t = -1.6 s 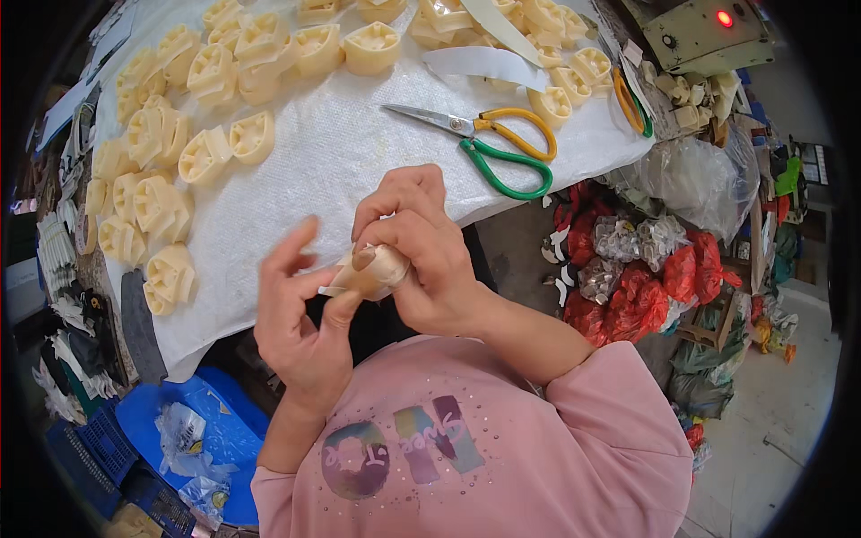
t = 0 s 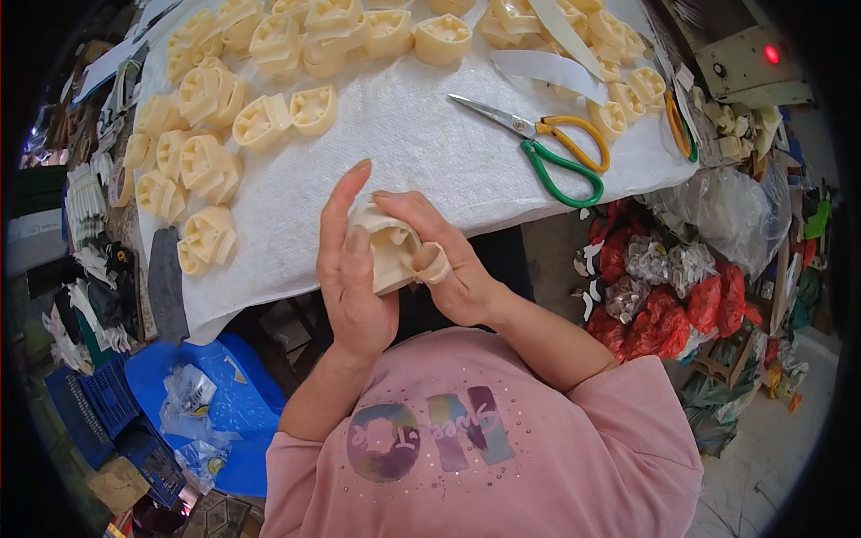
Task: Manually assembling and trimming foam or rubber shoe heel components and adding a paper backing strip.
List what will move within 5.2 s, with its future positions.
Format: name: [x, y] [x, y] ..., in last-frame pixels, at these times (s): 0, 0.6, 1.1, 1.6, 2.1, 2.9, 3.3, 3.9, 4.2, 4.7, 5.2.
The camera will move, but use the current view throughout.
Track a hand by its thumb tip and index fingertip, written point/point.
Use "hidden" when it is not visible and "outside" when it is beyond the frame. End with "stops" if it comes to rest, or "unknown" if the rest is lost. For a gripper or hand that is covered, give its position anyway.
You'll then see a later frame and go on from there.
cream plastic shoe heel with wrap: [386, 250] [386, 234] [386, 245] [413, 250] [399, 222] [429, 223] [421, 251] [408, 254] [417, 257] [402, 253] [399, 248]
left hand: [343, 234]/[348, 169] [307, 244]/[320, 168] [404, 275]/[360, 200] [428, 261]/[383, 224] [423, 225]/[367, 211] [405, 263]/[381, 234] [393, 251]/[396, 257] [380, 260]/[380, 266] [388, 264]/[389, 268] [387, 266]/[369, 255] [377, 261]/[372, 255]
right hand: [410, 256]/[371, 208] [401, 225]/[396, 162] [418, 208]/[403, 206] [439, 207]/[411, 200] [427, 207]/[403, 173] [436, 188]/[407, 185] [420, 210]/[389, 221] [445, 263]/[422, 238] [443, 270]/[428, 249] [442, 249]/[414, 219] [417, 237]/[400, 229]

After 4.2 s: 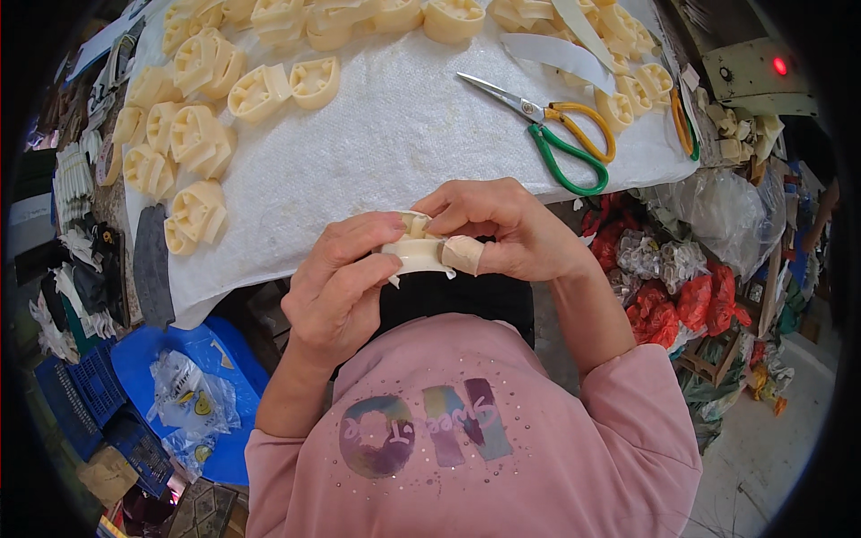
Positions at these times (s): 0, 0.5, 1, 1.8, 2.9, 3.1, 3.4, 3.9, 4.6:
cream plastic shoe heel with wrap: [417, 246] [403, 241] [399, 237] hidden hidden hidden hidden hidden hidden
curved white strip: [561, 54] [561, 54] [561, 54] [561, 54] [561, 54] [561, 54] [561, 54] [561, 58] [320, 169]
curved cream and white strip: [583, 30] [583, 30] [583, 30] [583, 30] [583, 30] [583, 30] [583, 30] [560, 11] [557, 9]
left hand: [386, 253]/[389, 257] [386, 255]/[369, 243] [375, 249]/[371, 242] [222, 366]/[216, 370] [196, 289]/[188, 273] [267, 245]/[265, 227] [419, 196]/[437, 168] [544, 59]/[555, 39] [356, 187]/[343, 159]
right hand: [444, 261]/[429, 239] [445, 239]/[416, 206] [418, 225]/[400, 216] [470, 165]/[446, 138] [659, 137]/[664, 124] [655, 132]/[665, 115] [600, 79]/[604, 37] [596, 81]/[585, 41] [598, 60]/[595, 36]

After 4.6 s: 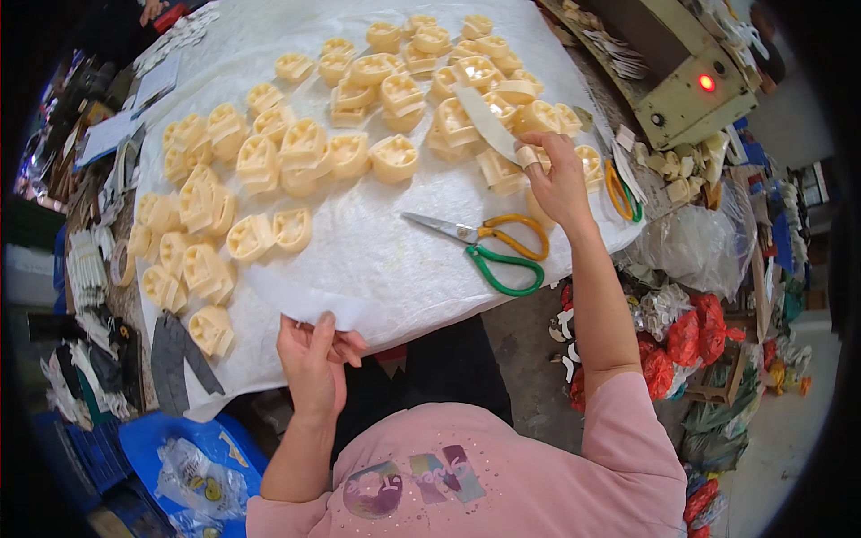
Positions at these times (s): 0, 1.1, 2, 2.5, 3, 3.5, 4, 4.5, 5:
cream plastic shoe heel: [393, 156] [393, 156] [393, 156] [393, 156] [393, 156] [393, 156] [393, 156] [393, 156] [406, 186]
curved white strip: [307, 300] [335, 314] [357, 320] stops
curved cream and white strip: [488, 124] [578, 115] [353, 317] [314, 314] [285, 323] [271, 339] [333, 311] stops
curved cream and white strip: hidden hidden hidden hidden hidden [306, 304] [416, 224] [310, 300] [290, 300]
left hand: [334, 315]/[324, 292] [332, 336]/[339, 316] [342, 325]/[345, 308] [285, 316]/[280, 291] [279, 339]/[272, 316] [277, 350]/[270, 335] [325, 335]/[325, 319] [306, 307]/[332, 278] [274, 306]/[302, 275]
right hand: [531, 161]/[526, 139] [577, 126]/[579, 116] [384, 292]/[382, 265] [372, 300]/[359, 287] [337, 319]/[334, 315] [334, 311]/[330, 305] [452, 213]/[445, 204] [355, 316]/[326, 293] [427, 193]/[417, 167]

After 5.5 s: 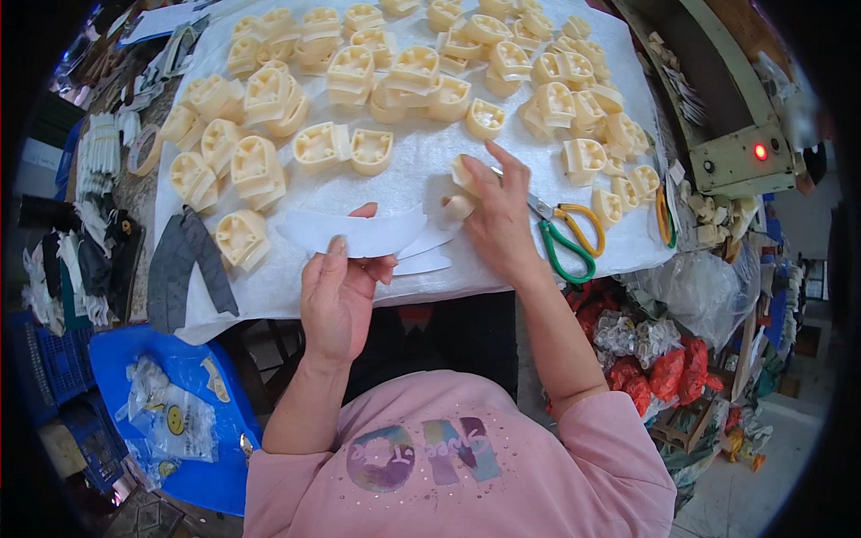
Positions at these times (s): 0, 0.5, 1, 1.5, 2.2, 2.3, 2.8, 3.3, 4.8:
cream plastic shoe heel: [470, 176] [479, 256] [435, 290] [434, 278] [427, 255] [428, 255] [425, 248] [433, 289] [434, 314]
curved cream and white strip: [352, 233] [357, 245] [374, 259] [375, 261] [395, 256] [397, 256] [409, 248] [408, 285] [460, 276]
left hand: [331, 236]/[364, 208] [348, 252]/[380, 221] [373, 275]/[412, 229] [371, 283]/[412, 236] [378, 266]/[394, 237] [382, 267]/[397, 242] [380, 280]/[379, 230] [425, 285]/[417, 264] [410, 334]/[415, 337]
right hand: [473, 205]/[465, 157] [478, 273]/[506, 219] [449, 284]/[455, 270] [450, 274]/[460, 255] [450, 281]/[437, 263] [457, 284]/[436, 266] [455, 271]/[440, 252] [456, 302]/[443, 277] [501, 273]/[476, 264]

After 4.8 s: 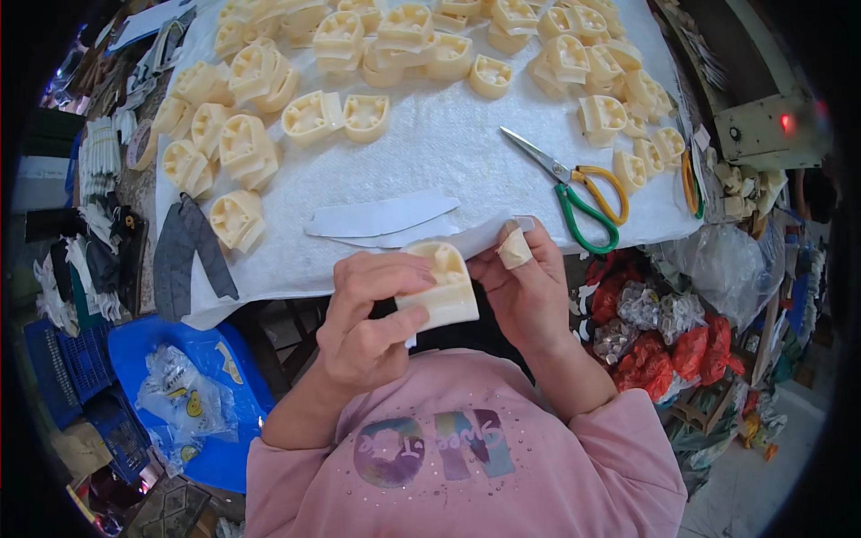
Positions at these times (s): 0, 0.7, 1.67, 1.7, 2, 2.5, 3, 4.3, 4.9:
cream plastic shoe heel: [437, 284] [439, 240] [460, 256] [460, 255] [468, 255] [462, 249] [449, 253] [433, 259] [436, 238]
curved cream and white strip: [465, 241] [449, 220] [458, 289] [458, 288] [468, 284] [463, 222] [450, 216] [435, 220] [421, 198]
left hand: [412, 306]/[412, 311] [427, 264]/[431, 259] [438, 253]/[428, 239] [441, 254]/[431, 241] [453, 252]/[444, 244] [451, 265]/[446, 255] [414, 244]/[442, 184] [407, 224]/[412, 178] [349, 211]/[392, 164]
right hand: [514, 237]/[485, 227] [474, 263]/[454, 222] [474, 239]/[468, 219] [473, 237]/[470, 219] [470, 243]/[469, 231] [502, 245]/[483, 170] [458, 292]/[468, 194] [454, 246]/[419, 213] [469, 225]/[438, 188]

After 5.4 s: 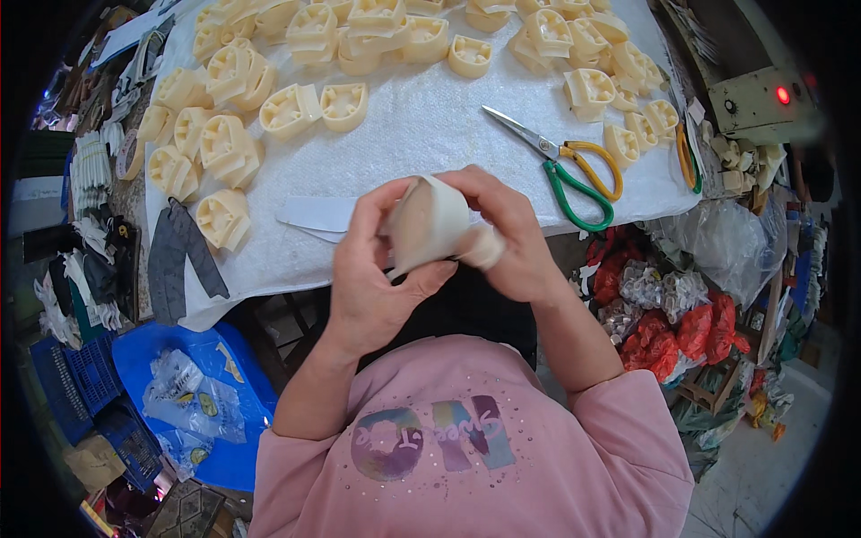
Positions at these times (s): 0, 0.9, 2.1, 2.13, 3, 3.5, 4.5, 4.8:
cream plastic shoe heel: [428, 223] [435, 233] [456, 263] [455, 264] [442, 239] [473, 193] [473, 202] [473, 201]
curved cream and white strip: [449, 215] [438, 191] [483, 279] [483, 280] [469, 241] [497, 194] [485, 184] [487, 183]
scissors with green and yellow handles: [552, 152] [552, 152] [552, 152] [552, 152] [552, 152] [549, 150] [533, 254] [531, 267]
left hand: [454, 267]/[404, 173] [446, 237]/[421, 188] [439, 280]/[440, 271] [436, 281]/[437, 274] [417, 262]/[430, 261] [459, 227]/[483, 212] [459, 229]/[470, 214] [459, 228]/[470, 213]
right hand: [444, 227]/[434, 184] [455, 201]/[435, 176] [448, 215]/[436, 228] [446, 216]/[431, 231] [460, 238]/[438, 212] [588, 204]/[577, 161] [532, 286]/[512, 273] [525, 296]/[510, 284]

